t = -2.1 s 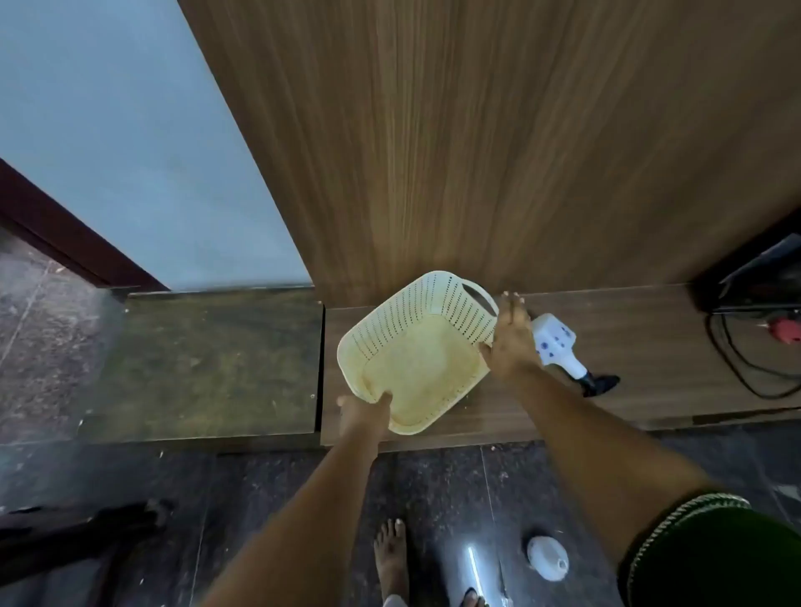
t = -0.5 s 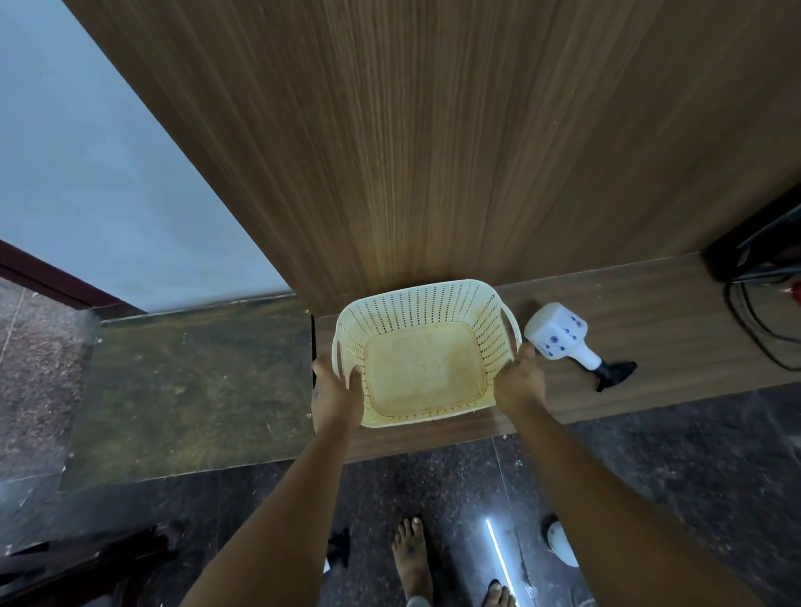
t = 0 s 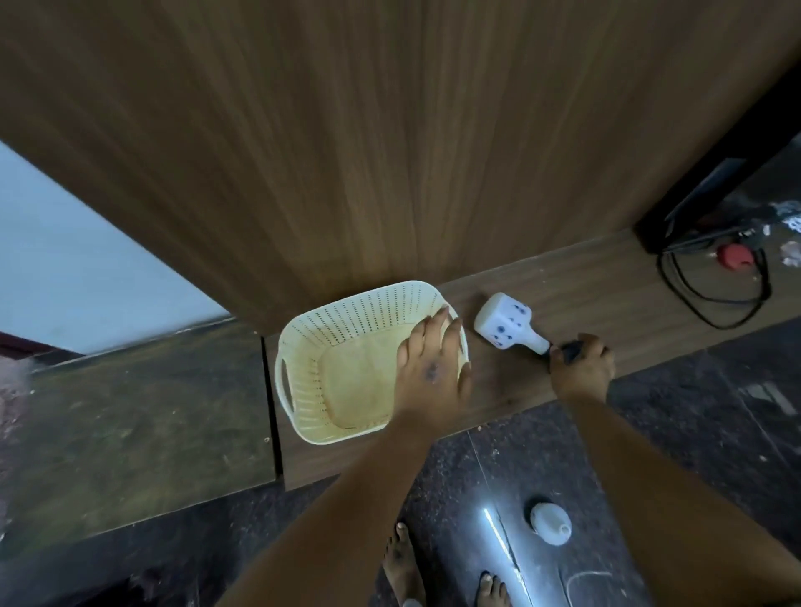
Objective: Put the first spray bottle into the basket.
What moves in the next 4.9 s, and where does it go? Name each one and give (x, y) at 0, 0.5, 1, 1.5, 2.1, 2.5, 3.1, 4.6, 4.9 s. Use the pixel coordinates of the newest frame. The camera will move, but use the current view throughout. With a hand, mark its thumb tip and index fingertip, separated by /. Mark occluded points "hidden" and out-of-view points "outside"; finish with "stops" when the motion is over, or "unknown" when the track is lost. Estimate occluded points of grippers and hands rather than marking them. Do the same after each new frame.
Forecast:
white spray bottle with blue flowers: (513, 327) (518, 327) (521, 321) (534, 320) (542, 299) (403, 296) (335, 346) stops
left hand: (467, 366)/(456, 322) (505, 312)/(483, 299) (512, 313)/(487, 317) (546, 339)/(515, 302) (542, 332)/(518, 279) (408, 336)/(370, 281) (333, 357)/(311, 333) (246, 479)/(239, 460) outside
right hand: (554, 352)/(583, 343) (577, 357)/(590, 357) (568, 333)/(566, 343) (541, 323)/(549, 331) (608, 281)/(603, 281) (446, 256)/(451, 248) (325, 349)/(334, 332) (293, 415)/(308, 390) (222, 583)/(231, 555)

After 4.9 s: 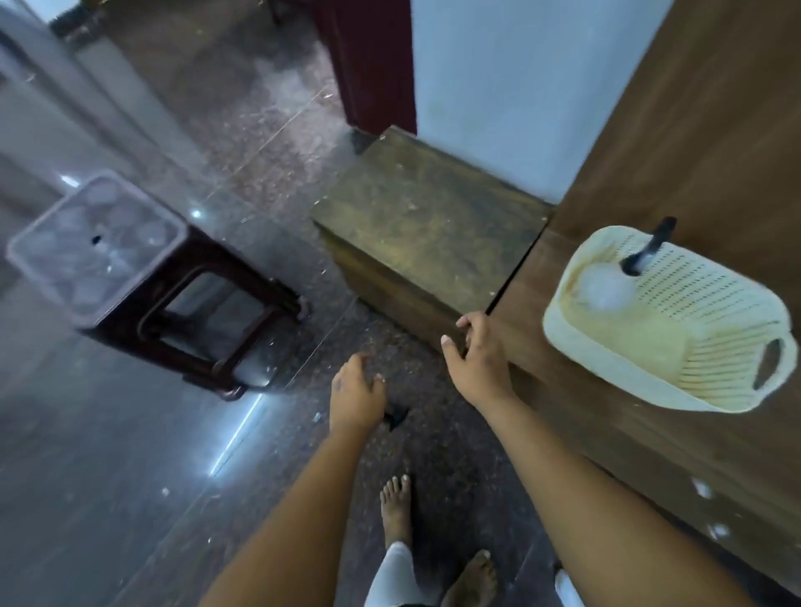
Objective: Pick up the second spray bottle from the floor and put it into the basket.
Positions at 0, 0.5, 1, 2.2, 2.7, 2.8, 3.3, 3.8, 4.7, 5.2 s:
white spray bottle with printed label: (355, 401) (355, 401) (355, 406) (333, 370) (359, 313) (378, 300) (606, 282) outside (699, 314) (698, 315)
left hand: (376, 375)/(367, 356) (327, 424)/(317, 401) (337, 414)/(338, 387) (333, 392)/(316, 368) (356, 346)/(336, 301) (377, 335)/(353, 284) (594, 327)/(560, 262) (746, 340)/(736, 270) (672, 348)/(659, 310) (658, 343)/(666, 308)
right hand: (446, 336)/(460, 327) (370, 408)/(378, 391) (366, 419)/(372, 397) (364, 335)/(368, 332) (410, 271)/(417, 267) (439, 258)/(444, 254) (713, 232)/(704, 226) outside (740, 294)/(732, 306) (739, 292)/(730, 305)

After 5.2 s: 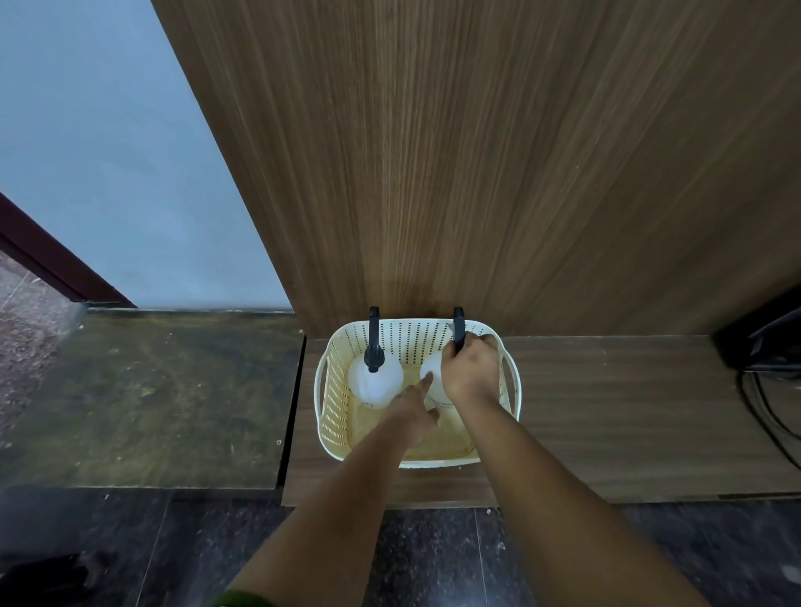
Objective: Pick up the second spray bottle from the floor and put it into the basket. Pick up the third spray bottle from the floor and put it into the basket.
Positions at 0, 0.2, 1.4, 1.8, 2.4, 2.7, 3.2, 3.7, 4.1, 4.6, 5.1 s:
white spray bottle with printed label: hidden hidden hidden outside outside outside outside outside outside outside (305, 513)
left hand: (438, 407)/(428, 367) (441, 408)/(429, 367) outside outside outside outside outside outside outside outside outside/(260, 521)
right hand: (456, 339)/(460, 350) (457, 340)/(461, 348) (201, 526)/(230, 477) outside outside outside outside outside outside outside (311, 412)/(299, 421)

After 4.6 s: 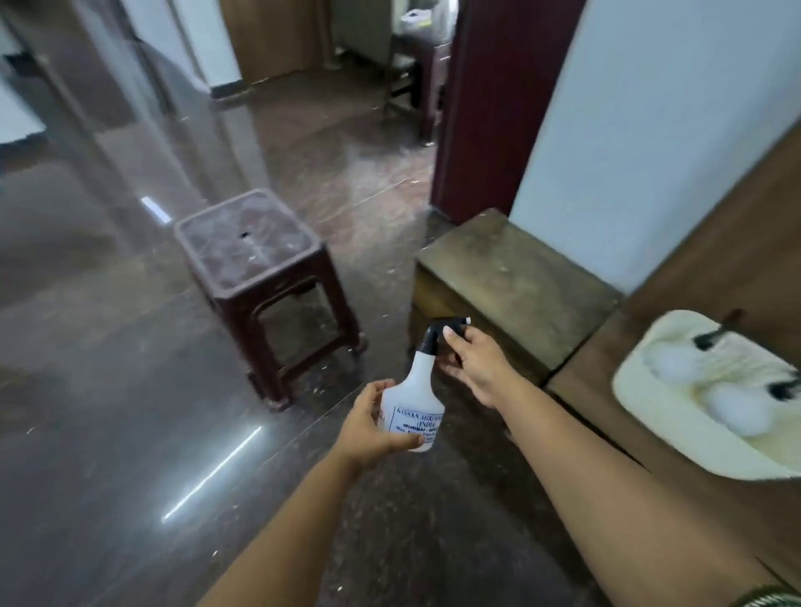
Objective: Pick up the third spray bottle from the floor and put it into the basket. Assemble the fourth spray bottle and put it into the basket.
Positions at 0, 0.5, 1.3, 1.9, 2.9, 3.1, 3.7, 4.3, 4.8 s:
white spray bottle with printed label: (413, 403) (670, 365) (710, 388) (696, 397) (707, 399) (707, 399) (707, 399) hidden hidden
left hand: (421, 447)/(393, 393) (689, 403)/(662, 343) (707, 406)/(683, 349) (710, 399)/(691, 368) (718, 407)/(701, 356) (748, 442)/(735, 387) outside outside outside
right hand: (444, 331)/(438, 329) (776, 303)/(769, 301) (765, 365)/(768, 360) (738, 383)/(738, 379) (773, 427)/(796, 415) outside outside outside outside

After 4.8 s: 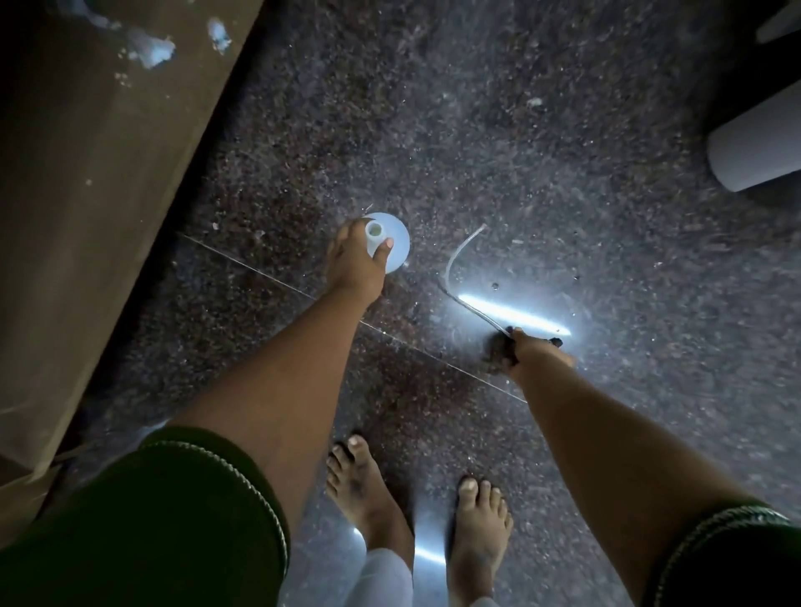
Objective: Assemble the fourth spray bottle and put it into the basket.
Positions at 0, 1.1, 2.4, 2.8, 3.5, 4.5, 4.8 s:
white bottle body with blue flowers: (384, 242) (219, 299) (155, 300) (175, 301) (213, 325) (229, 288) (193, 235)
black spray head with tube: (521, 345) outside outside outside (214, 77) outside outside
left hand: (387, 238)/(366, 220) (242, 247)/(223, 220) (215, 268)/(199, 236) (224, 244)/(202, 217) (224, 215)/(219, 168) outside/(156, 67) outside
right hand: (508, 328)/(516, 341) (510, 101)/outside (242, 22)/outside (244, 96)/(289, 50) (196, 183)/(205, 151) (64, 378)/(188, 175) outside/(101, 153)

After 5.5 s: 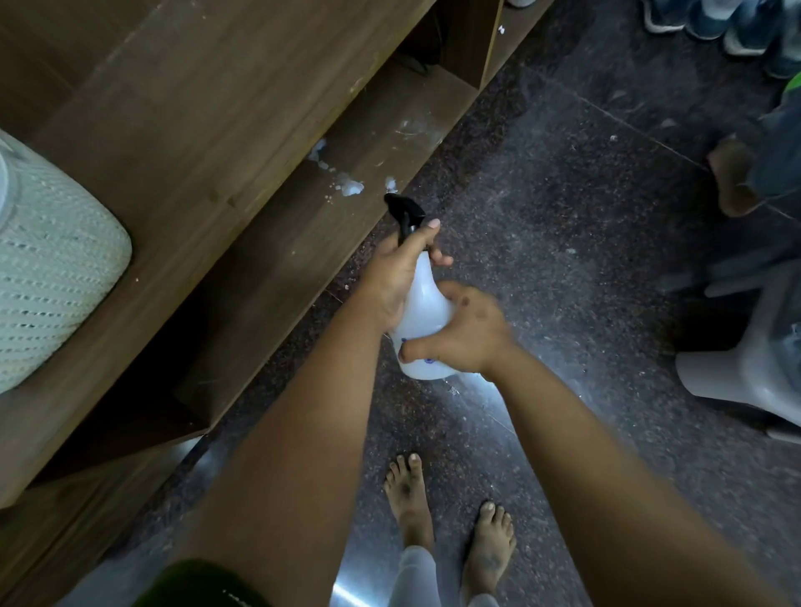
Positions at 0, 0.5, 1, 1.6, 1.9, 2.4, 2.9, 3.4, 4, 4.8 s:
white bottle body with blue flowers: (425, 328) (433, 331) (410, 356) (414, 337) (419, 319) (406, 318) (391, 305) (273, 285) outside outside
black spray head with tube: (407, 214) (420, 219) (414, 214) (419, 208) (407, 206) (382, 203) (427, 161) (246, 74) hidden outside
left hand: (442, 225)/(437, 247) (418, 246)/(430, 244) (452, 241)/(417, 255) (469, 235)/(431, 256) (452, 221)/(437, 244) (425, 215)/(421, 229) (405, 336)/(400, 286) (312, 318)/(297, 284) outside outside
right hand: (404, 349)/(420, 308) (416, 359)/(421, 318) (408, 389)/(392, 336) (394, 364)/(406, 315) (393, 343)/(411, 285) (387, 352)/(389, 283) (418, 172)/(381, 190) (228, 117)/(219, 145) outside outside

